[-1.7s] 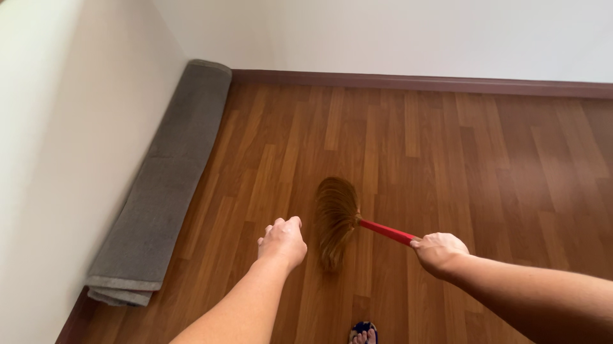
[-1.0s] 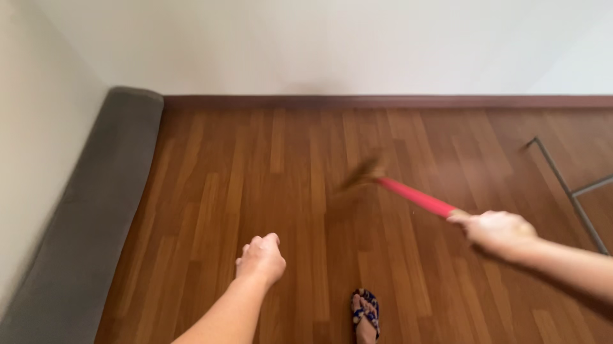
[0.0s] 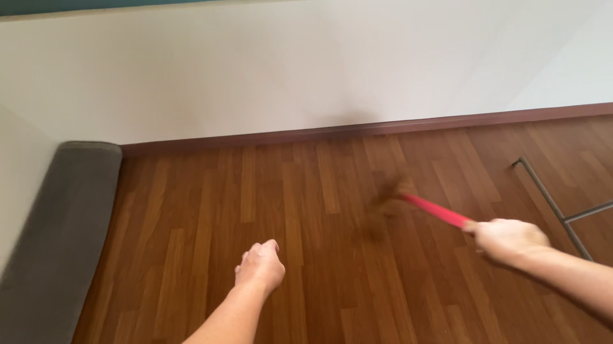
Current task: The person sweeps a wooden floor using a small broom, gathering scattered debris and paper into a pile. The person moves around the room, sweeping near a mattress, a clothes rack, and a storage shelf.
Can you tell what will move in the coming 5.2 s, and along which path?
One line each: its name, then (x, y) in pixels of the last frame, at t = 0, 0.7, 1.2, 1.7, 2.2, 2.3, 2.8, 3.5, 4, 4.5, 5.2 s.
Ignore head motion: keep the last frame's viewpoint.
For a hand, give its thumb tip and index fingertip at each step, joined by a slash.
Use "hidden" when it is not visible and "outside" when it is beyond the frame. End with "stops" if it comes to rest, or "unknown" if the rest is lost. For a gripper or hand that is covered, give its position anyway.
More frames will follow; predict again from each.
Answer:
small straw broom with red handle: (412, 199) (360, 224) (335, 158) (338, 182) (409, 126) (372, 125) (422, 151) (432, 179) (543, 202) outside (549, 191)
left hand: (267, 266)/(275, 252) (244, 231)/(252, 222) (256, 206)/(264, 197) (264, 196)/(269, 191) (317, 155)/(321, 151) (322, 150)/(325, 147) (328, 148)/(329, 144) (381, 119)/(385, 121) (405, 116)/(415, 120) (443, 162)/(454, 172) (477, 132)/(487, 141)
right hand: (474, 236)/(476, 239) (416, 241)/(418, 244) (422, 195)/(398, 183) (397, 191)/(396, 196) (486, 166)/(469, 159) (456, 164)/(435, 157) (469, 167)/(469, 175) (504, 225)/(488, 216) (534, 280)/(554, 272) outside (545, 239)/(533, 238)

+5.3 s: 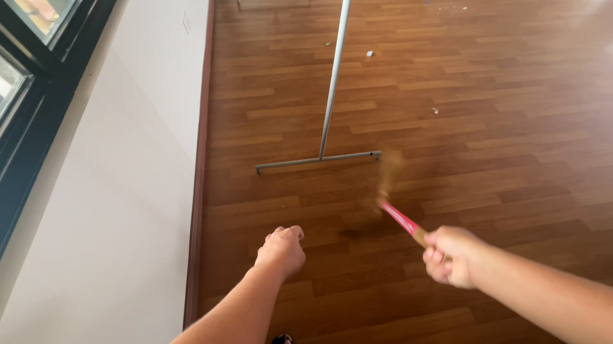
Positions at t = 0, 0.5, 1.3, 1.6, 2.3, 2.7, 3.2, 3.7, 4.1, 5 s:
small straw broom with red handle: (386, 204) (264, 195) (208, 256) (245, 199) (245, 158) (297, 189) (336, 196) (417, 186) (340, 147) (396, 129)
left hand: (291, 251)/(299, 236) (269, 250)/(275, 241) (268, 268)/(262, 266) (254, 223)/(253, 226) (260, 214)/(261, 214) (284, 217)/(279, 218) (324, 213)/(318, 219) (367, 214)/(360, 220) (349, 195)/(339, 190) (394, 160)/(386, 173)
right hand: (427, 237)/(429, 242) (317, 222)/(314, 223) (281, 238)/(275, 227) (321, 222)/(314, 214) (325, 206)/(319, 199) (307, 177)/(300, 172) (364, 185)/(358, 180) (372, 186)/(366, 182) (399, 188)/(396, 184) (476, 175)/(476, 170)

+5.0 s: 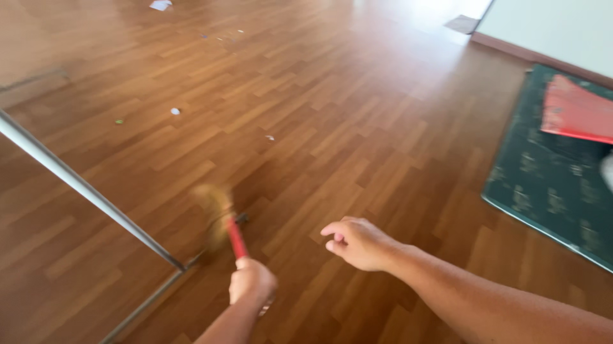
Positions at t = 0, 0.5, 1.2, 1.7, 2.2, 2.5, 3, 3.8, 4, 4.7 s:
small straw broom with red handle: (230, 222) (346, 220) (344, 169) (205, 154) (302, 148) (236, 134) (327, 101) (280, 76) (333, 73) (247, 57)
left hand: (248, 259)/(251, 273) (325, 240)/(325, 235) (300, 213)/(303, 208) (213, 176)/(210, 183) (280, 169)/(278, 173) (245, 156)/(243, 161) (306, 114)/(307, 117) (267, 104)/(265, 108) (306, 95)/(301, 99) (245, 68)/(243, 81)
right hand: (330, 243)/(326, 232) (353, 200)/(350, 195) (329, 186)/(327, 183) (317, 161)/(316, 160) (307, 137)/(304, 135) (322, 128)/(319, 125) (329, 94)/(326, 92) (320, 99)/(316, 98) (322, 93)/(318, 92) (304, 77)/(301, 79)

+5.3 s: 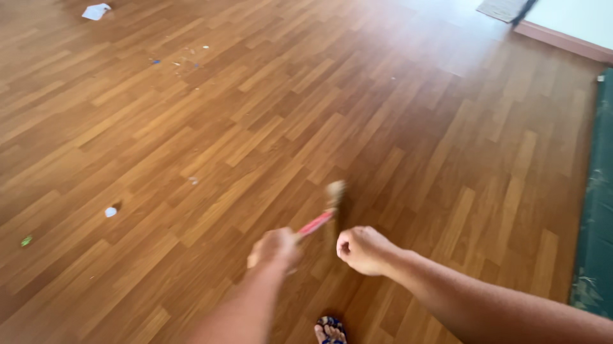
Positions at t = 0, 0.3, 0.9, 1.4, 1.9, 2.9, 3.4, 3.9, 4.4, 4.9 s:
small straw broom with red handle: (326, 216) (198, 222) (347, 162) (207, 175) (310, 159) (297, 116) (180, 118) (305, 74) (184, 107) (244, 68)
left hand: (291, 244)/(289, 247) (203, 247)/(199, 248) (310, 205)/(308, 206) (220, 208)/(214, 216) (275, 197)/(276, 197) (276, 143)/(277, 145) (194, 143)/(192, 154) (277, 105)/(277, 109) (189, 124)/(188, 135) (219, 107)/(220, 116)
right hand: (343, 250)/(343, 252) (353, 210)/(353, 213) (343, 199)/(344, 203) (332, 196)/(333, 201) (318, 189)/(320, 192) (295, 152)/(298, 155) (311, 129)/(314, 133) (303, 105)/(304, 108) (293, 104)/(293, 109) (265, 97)/(267, 102)

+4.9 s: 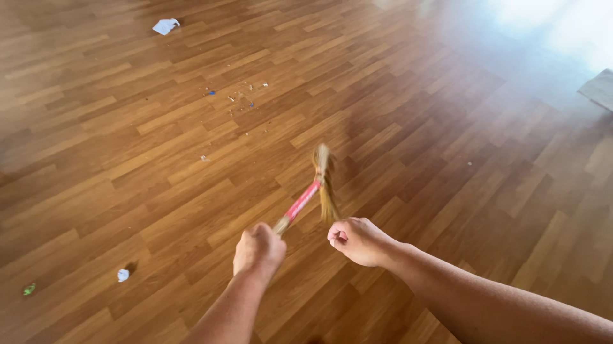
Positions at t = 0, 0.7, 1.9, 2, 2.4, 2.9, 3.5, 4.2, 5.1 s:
small straw broom with red handle: (314, 186) (234, 171) (255, 135) (269, 123) (335, 139) (226, 121) (348, 100) (282, 64) (257, 68)
left hand: (272, 236)/(270, 244) (224, 230)/(219, 237) (265, 164)/(258, 172) (271, 160)/(265, 166) (306, 165)/(304, 171) (234, 148)/(229, 153) (329, 112)/(327, 115) (274, 92)/(271, 101) (251, 88)/(250, 97)
right hand: (334, 240)/(335, 242) (332, 226)/(332, 227) (384, 152)/(379, 154) (367, 149)/(363, 152) (345, 143)/(343, 145) (328, 135)/(326, 138) (352, 89)/(349, 90) (338, 85)/(335, 89) (333, 80)/(330, 85)

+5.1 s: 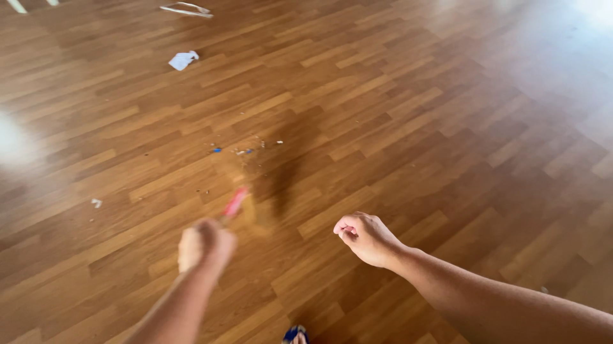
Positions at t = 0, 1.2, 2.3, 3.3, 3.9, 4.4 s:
small straw broom with red handle: (239, 195) (230, 144) (395, 135) (275, 137) (119, 133) (274, 72)
left hand: (225, 230)/(224, 241) (206, 187)/(204, 194) (296, 135)/(292, 133) (198, 163)/(201, 163) (149, 178)/(152, 178) (203, 138)/(208, 141)
right hand: (344, 232)/(340, 232) (230, 181)/(235, 184) (385, 135)/(391, 125) (271, 153)/(276, 147) (193, 157)/(188, 154) (291, 119)/(297, 104)

